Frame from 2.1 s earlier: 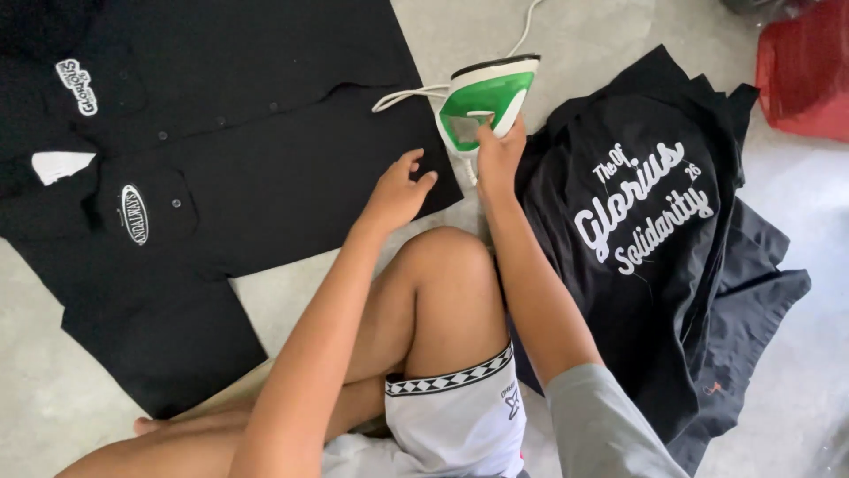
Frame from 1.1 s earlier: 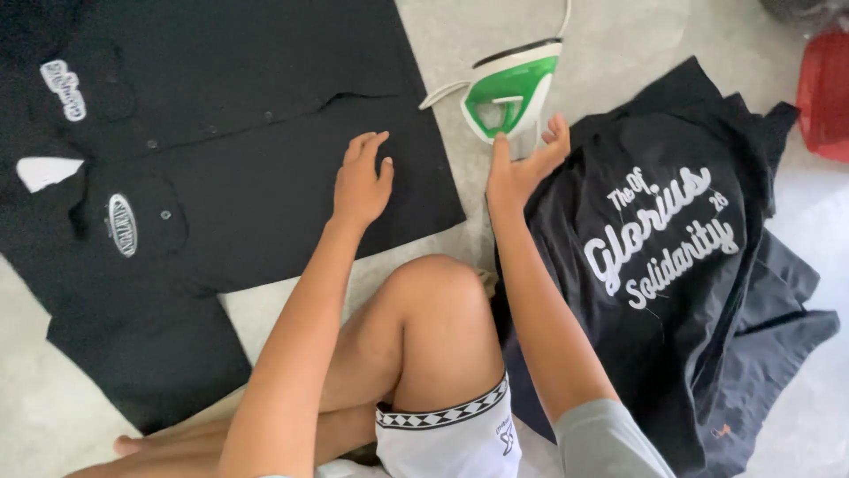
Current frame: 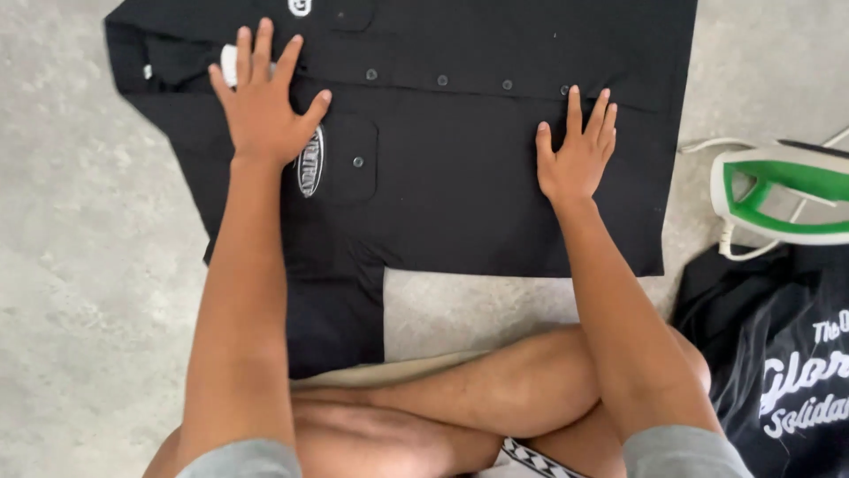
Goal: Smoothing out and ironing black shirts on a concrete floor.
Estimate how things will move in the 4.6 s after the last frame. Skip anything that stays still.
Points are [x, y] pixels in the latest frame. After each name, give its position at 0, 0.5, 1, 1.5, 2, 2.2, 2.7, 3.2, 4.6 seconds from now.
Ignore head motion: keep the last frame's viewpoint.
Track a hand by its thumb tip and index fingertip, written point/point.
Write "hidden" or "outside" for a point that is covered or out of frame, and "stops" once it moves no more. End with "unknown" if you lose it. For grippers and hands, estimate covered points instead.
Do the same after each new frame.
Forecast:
black button-up shirt with oval patch: [418, 119] [408, 114] [392, 119] [376, 137] [390, 144] [391, 149] [392, 148] [390, 142] [397, 148]
left hand: [323, 94]/[294, 38] [313, 75]/[278, 30] [259, 197]/[237, 171] [193, 214]/[203, 219] [220, 238]/[218, 247] [235, 269]/[224, 273] [256, 292]/[223, 281] [371, 257]/[361, 234] [362, 255]/[358, 249]
right hand: [544, 124]/[577, 89] [549, 108]/[587, 72] [383, 263]/[392, 236] [367, 324]/[380, 308] [373, 314]/[380, 309] [372, 313]/[381, 291] [382, 308]/[391, 302] [418, 296]/[429, 280] [389, 236]/[389, 236]

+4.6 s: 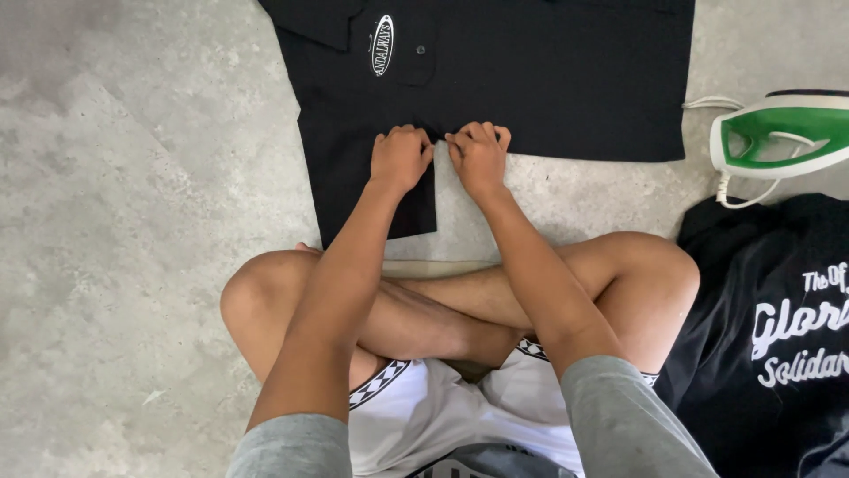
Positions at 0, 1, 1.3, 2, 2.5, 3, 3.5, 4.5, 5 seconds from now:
black button-up shirt with oval patch: [471, 64] [474, 67] [473, 66] [475, 69] [477, 67] [474, 63] [471, 62] [443, 70] [441, 75]
left hand: [428, 148]/[425, 146] [425, 170]/[406, 117] [428, 187]/[406, 115] [425, 200]/[405, 112] [422, 201]/[403, 112] [421, 201]/[401, 112] [393, 162]/[374, 106] [295, 107]/[294, 119] [288, 105]/[286, 103]
right hand: [450, 141]/[450, 141] [431, 155]/[439, 153] [435, 154]/[436, 158] [441, 172]/[440, 178] [433, 188]/[436, 194] [427, 211]/[434, 211] [428, 215]/[435, 210] [306, 241]/[305, 224] [324, 250]/[310, 243]

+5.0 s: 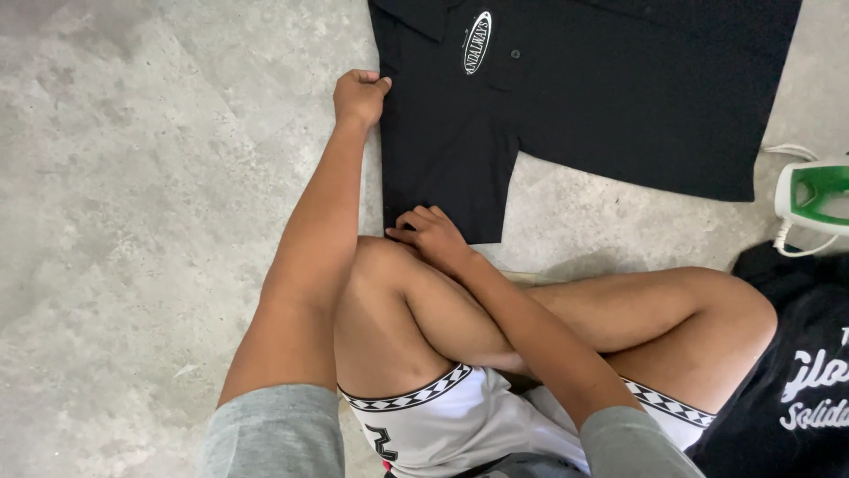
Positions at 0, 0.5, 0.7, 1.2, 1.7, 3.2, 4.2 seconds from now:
black button-up shirt with oval patch: [560, 77] [567, 66] [562, 61] [565, 58] [560, 55] [569, 54] [615, 55]
left hand: [383, 83]/[378, 81] [391, 80]/[383, 93] [399, 92]/[384, 115] [400, 113]/[383, 106] [399, 119]/[389, 115] [399, 135]/[383, 121] [598, 198]/[598, 167]
right hand: [402, 240]/[388, 231] [424, 116]/[408, 104] [418, 83]/[395, 59] [400, 63]/[383, 36] [391, 67]/[386, 71] [449, 190]/[456, 149] [731, 199]/[715, 206]

